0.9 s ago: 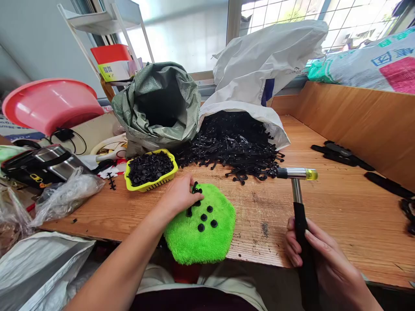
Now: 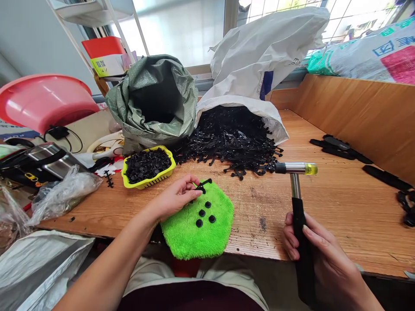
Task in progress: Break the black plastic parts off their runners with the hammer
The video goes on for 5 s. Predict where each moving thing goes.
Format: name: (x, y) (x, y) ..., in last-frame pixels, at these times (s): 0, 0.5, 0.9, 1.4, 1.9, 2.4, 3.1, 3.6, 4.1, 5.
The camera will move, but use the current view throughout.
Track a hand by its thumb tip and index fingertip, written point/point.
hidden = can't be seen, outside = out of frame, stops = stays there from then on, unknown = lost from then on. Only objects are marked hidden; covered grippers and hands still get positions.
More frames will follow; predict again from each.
hammer with yellow tip and black grip: (299, 217) (297, 217) (290, 218) (259, 207) (261, 208) (265, 216) (264, 224) (256, 220) (244, 224) (280, 223)
black plastic runner with branching arms: (200, 187) (203, 196) (204, 196) (205, 198) (204, 198) (194, 192) (198, 196) (197, 199) (196, 200) (182, 233)
left hand: (204, 192)/(201, 188) (207, 195)/(207, 195) (206, 197)/(206, 196) (207, 197)/(207, 195) (205, 197)/(206, 195) (197, 197)/(196, 187) (206, 203)/(197, 192) (203, 205)/(197, 195) (201, 204)/(196, 196) (189, 227)/(195, 214)
right hand: (304, 224)/(292, 224) (300, 223)/(290, 223) (292, 223)/(282, 228) (259, 220)/(254, 225) (259, 220)/(257, 223) (274, 226)/(257, 220) (281, 249)/(261, 228) (259, 233)/(255, 238) (254, 229)/(255, 237) (290, 235)/(283, 243)

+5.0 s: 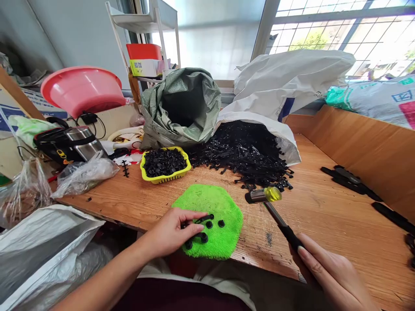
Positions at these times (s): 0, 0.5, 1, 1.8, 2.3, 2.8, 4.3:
hammer with yellow tip and black grip: (290, 237) (274, 243) (270, 236) (281, 236) (284, 238) (278, 240) (271, 244)
black plastic runner with branching arms: (194, 230) (194, 233) (196, 229) (210, 200) (217, 201) stops
left hand: (203, 226)/(207, 215) (201, 231)/(206, 221) (202, 228)/(207, 223) (210, 209)/(209, 199) (222, 205)/(216, 202) stops
right hand: (300, 249)/(291, 256) (284, 253)/(273, 257) (274, 246)/(269, 261) (287, 243)/(286, 263) (288, 243)/(277, 251) (285, 253)/(271, 250) (283, 256)/(272, 258)

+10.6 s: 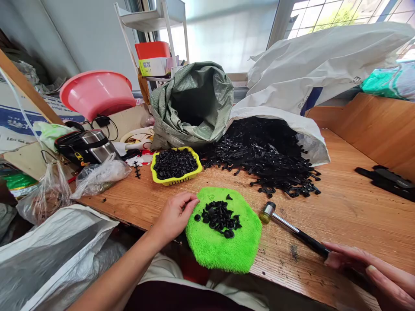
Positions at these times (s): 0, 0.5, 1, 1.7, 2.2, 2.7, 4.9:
left hand: (197, 203)/(199, 208) (204, 205)/(208, 204) (202, 198)/(208, 199) (209, 203)/(214, 207) (210, 198)/(212, 198) (211, 199)/(212, 201) (197, 194)/(196, 186)

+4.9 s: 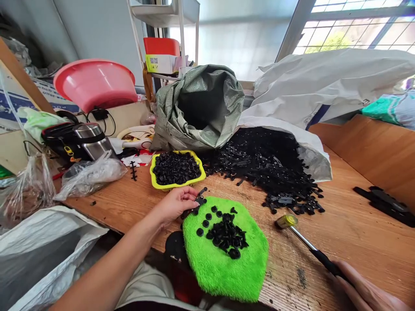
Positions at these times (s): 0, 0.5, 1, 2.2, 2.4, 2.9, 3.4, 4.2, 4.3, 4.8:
hammer with yellow tip and black grip: hidden hidden hidden (263, 216) (250, 223) (271, 228) (270, 230) (262, 229) (249, 235) (279, 239)
black plastic runner with branching arms: (196, 202) (207, 200) (208, 200) (208, 201) (208, 201) (208, 201) (208, 201) (209, 201) (207, 201) (181, 223)
left hand: (200, 205)/(199, 196) (209, 202)/(209, 197) (208, 203)/(213, 198) (207, 201)/(213, 198) (209, 202)/(213, 197) (213, 205)/(208, 194) (213, 206)/(204, 195) (215, 207)/(203, 198) (214, 206)/(204, 198) (193, 213)/(193, 212)

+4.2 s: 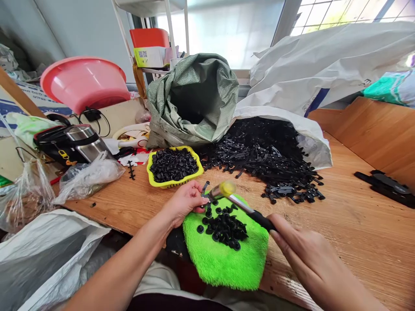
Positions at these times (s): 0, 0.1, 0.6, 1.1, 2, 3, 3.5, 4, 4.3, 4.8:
hammer with yellow tip and black grip: (261, 220) (248, 227) (278, 229) (275, 239) (255, 242) hidden hidden hidden (272, 235) (251, 240)
black plastic runner with branching arms: (207, 196) (205, 196) (180, 219) (182, 233) (184, 233) (190, 203) (198, 201) stops
left hand: (213, 202)/(202, 194) (212, 201)/(202, 194) (191, 209)/(192, 208) (191, 226)/(195, 224) (189, 226)/(195, 227) (193, 208)/(191, 201) (202, 204)/(197, 203) (206, 203)/(196, 203) (207, 203)/(194, 202) (206, 202)/(194, 200)
right hand: (268, 235)/(261, 240) (266, 236)/(260, 242) (296, 247)/(279, 241) (296, 261)/(277, 237) (276, 258)/(263, 263) unknown

